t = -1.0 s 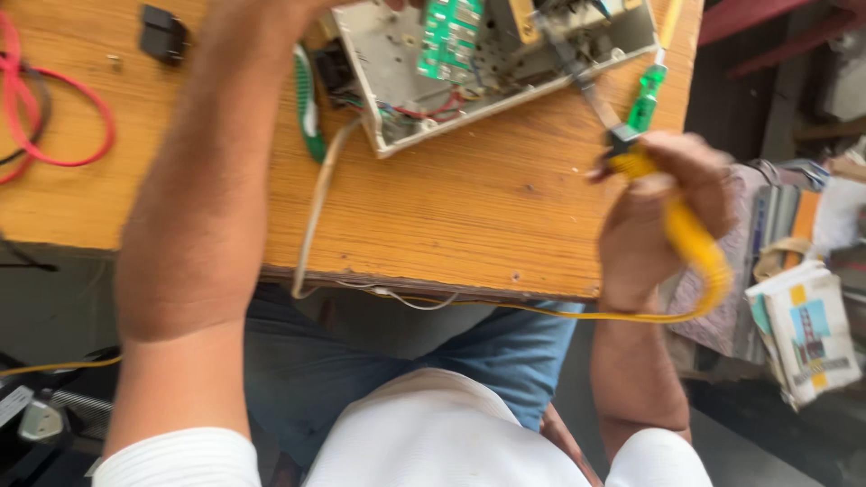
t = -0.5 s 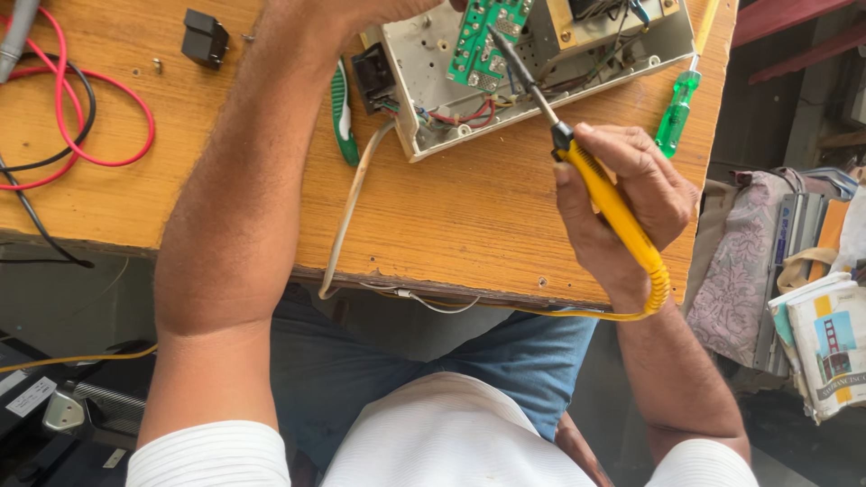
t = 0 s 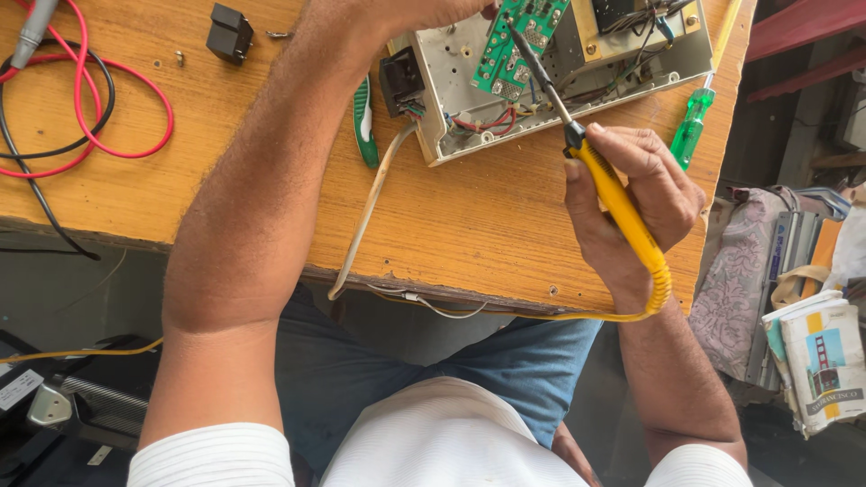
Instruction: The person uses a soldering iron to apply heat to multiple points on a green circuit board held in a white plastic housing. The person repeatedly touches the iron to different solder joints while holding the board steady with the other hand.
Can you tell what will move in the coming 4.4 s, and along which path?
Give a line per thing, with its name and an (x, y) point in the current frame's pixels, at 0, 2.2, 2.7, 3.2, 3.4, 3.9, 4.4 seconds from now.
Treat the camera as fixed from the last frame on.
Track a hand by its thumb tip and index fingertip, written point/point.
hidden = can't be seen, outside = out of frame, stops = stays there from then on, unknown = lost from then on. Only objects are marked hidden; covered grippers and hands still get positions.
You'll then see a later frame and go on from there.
yellow soldering iron: (601, 176) (607, 166) (618, 165) (619, 165) (606, 166) (553, 178) (541, 171)
green circuit board: (520, 45) hidden (522, 28) (521, 32) (522, 29) stops
right hand: (571, 154)/(594, 132) (584, 148)/(599, 129) (599, 144)/(605, 126) (602, 138)/(606, 123) (583, 140)/(595, 126) (529, 152)/(544, 131) (517, 141)/(533, 122)

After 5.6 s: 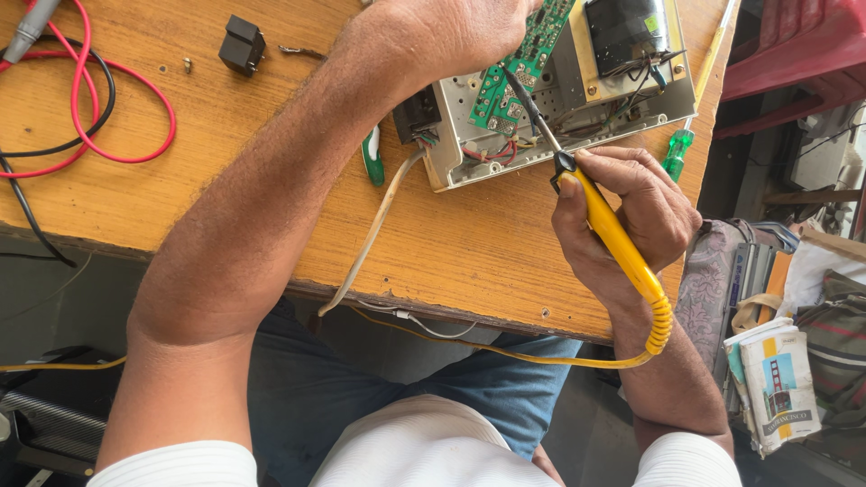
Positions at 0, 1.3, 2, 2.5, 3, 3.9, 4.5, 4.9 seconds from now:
yellow soldering iron: (593, 200) (591, 199) (597, 204) (592, 207) (603, 204) (624, 196) (662, 194) (674, 186)
green circuit board: (521, 65) (521, 67) (524, 66) (524, 68) (527, 66) (525, 65) (543, 61) (551, 55)
left hand: (530, 2)/(522, 9) (532, 10)/(529, 10) (532, 11)/(523, 12) (527, 12)/(518, 27) (523, 19)/(512, 24) (525, 1)/(516, 20) (513, 32)/(518, 55) (505, 52)/(503, 43)
right hand: (564, 168)/(584, 161) (563, 168)/(583, 161) (572, 173)/(589, 165) (567, 173)/(584, 173) (582, 171)/(593, 171) (610, 156)/(606, 167) (655, 151)/(644, 166) (670, 141)/(655, 165)

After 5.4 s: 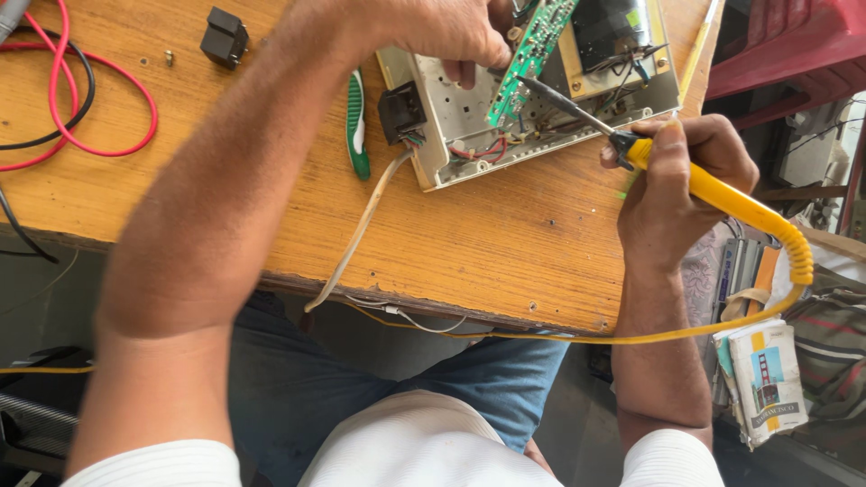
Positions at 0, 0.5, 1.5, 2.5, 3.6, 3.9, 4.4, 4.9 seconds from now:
yellow soldering iron: (677, 170) (680, 167) (683, 169) (685, 177) (668, 181) (668, 186) (668, 180) (670, 190)
green circuit board: (532, 57) (536, 59) (535, 68) (531, 76) (532, 74) (528, 73) (523, 72) (541, 43)
left hand: (508, 50)/(508, 54) (499, 60)/(495, 51) (506, 68)/(503, 54) (472, 68)/(479, 57) (488, 72)/(510, 35) (489, 71)/(506, 36) (477, 64)/(497, 38) (488, 58)/outside
right hand: (671, 124)/(655, 147) (671, 122)/(654, 143) (671, 122)/(653, 144) (674, 131)/(661, 151) (655, 138)/(648, 157) (662, 137)/(648, 160) (661, 133)/(642, 156) (667, 140)/(655, 152)

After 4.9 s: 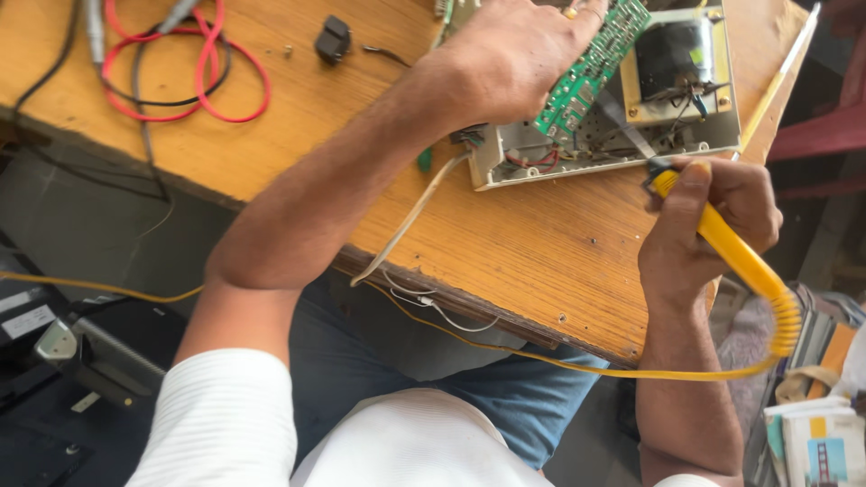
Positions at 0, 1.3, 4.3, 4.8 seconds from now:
yellow soldering iron: (698, 212) (460, 332) hidden hidden
green circuit board: (593, 68) (567, 58) stops
left hand: (543, 77)/outside (497, 265)/(497, 199) unknown
right hand: (698, 163)/(688, 175) (492, 226)/(526, 187) outside outside

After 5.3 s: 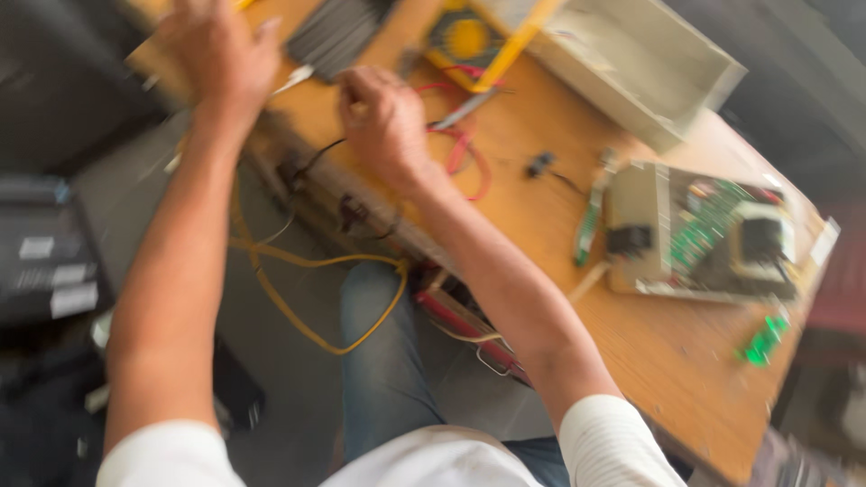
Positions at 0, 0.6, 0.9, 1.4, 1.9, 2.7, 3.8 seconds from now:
white plastic housing with transformer: (701, 233) (701, 233) (701, 233) (701, 233) (701, 233) (704, 257) (696, 251)
left hand: (275, 12)/outside (622, 210)/(625, 171) (741, 230)/(744, 194) (709, 218)/(730, 201) (698, 212)/(716, 189) (724, 216)/(710, 210) (711, 200)/(693, 197)
right hand: (339, 86)/(340, 82) (668, 231)/(671, 217) (783, 267)/(789, 259) (799, 268)/(792, 259) (804, 264)/(795, 257) (801, 261)/(790, 255) (794, 268)/(780, 261)

